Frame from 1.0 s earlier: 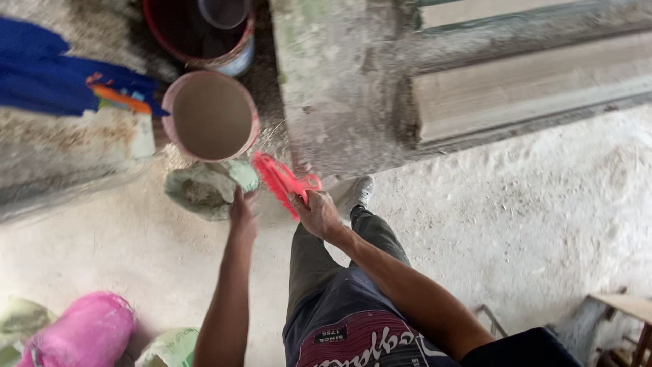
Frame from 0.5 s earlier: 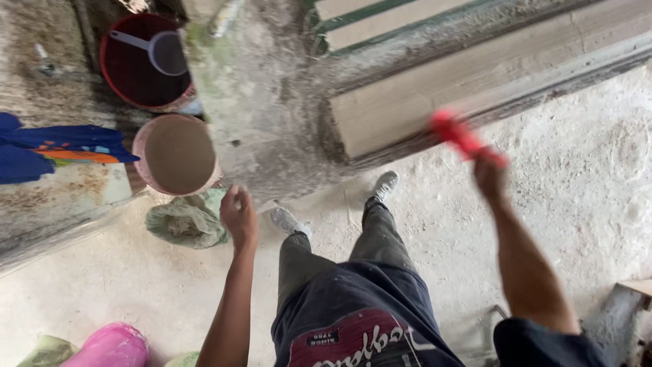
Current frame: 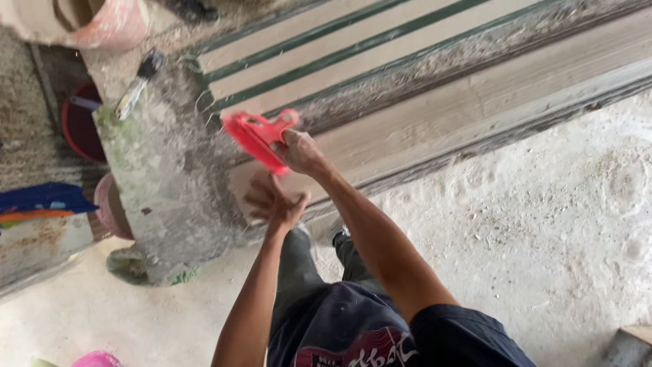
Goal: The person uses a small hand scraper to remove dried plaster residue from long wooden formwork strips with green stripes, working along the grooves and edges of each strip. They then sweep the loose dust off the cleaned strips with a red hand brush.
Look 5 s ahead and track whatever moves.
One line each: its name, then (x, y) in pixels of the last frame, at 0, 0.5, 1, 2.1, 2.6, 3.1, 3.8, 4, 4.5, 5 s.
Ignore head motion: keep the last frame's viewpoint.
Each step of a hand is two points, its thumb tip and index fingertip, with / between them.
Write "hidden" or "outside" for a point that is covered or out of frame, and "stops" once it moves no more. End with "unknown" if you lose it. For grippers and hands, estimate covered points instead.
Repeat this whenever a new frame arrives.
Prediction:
red hand brush: (258, 138) (520, 7) outside (557, 25) outside outside outside outside outside outside
left hand: (313, 194)/(268, 172) (305, 211)/(262, 192) (287, 193)/(249, 203) (574, 110)/(542, 110) (593, 145)/(565, 149) outside outside outside outside outside
right hand: (282, 133)/(291, 132) (508, 24)/(510, 18) outside (587, 4)/(577, 6) outside outside outside outside outside outside

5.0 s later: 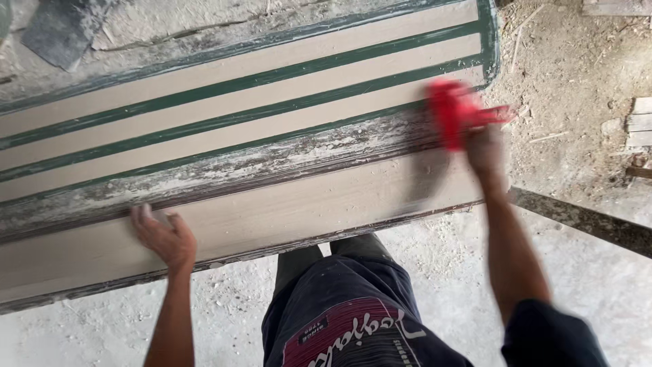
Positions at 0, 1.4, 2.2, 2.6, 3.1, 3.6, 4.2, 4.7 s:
red hand brush: (458, 112) (519, 164) (426, 212) (84, 347) outside outside outside hidden
left hand: (171, 211)/(145, 204) (169, 243)/(148, 233) (147, 288)/(134, 280) (52, 345)/(64, 330) (97, 354)/(109, 345) outside (16, 307)/outside (12, 327)/outside
right hand: (461, 115)/(463, 113) (483, 178)/(488, 171) (404, 217)/(412, 209) (97, 355)/(103, 348) outside outside outside outside

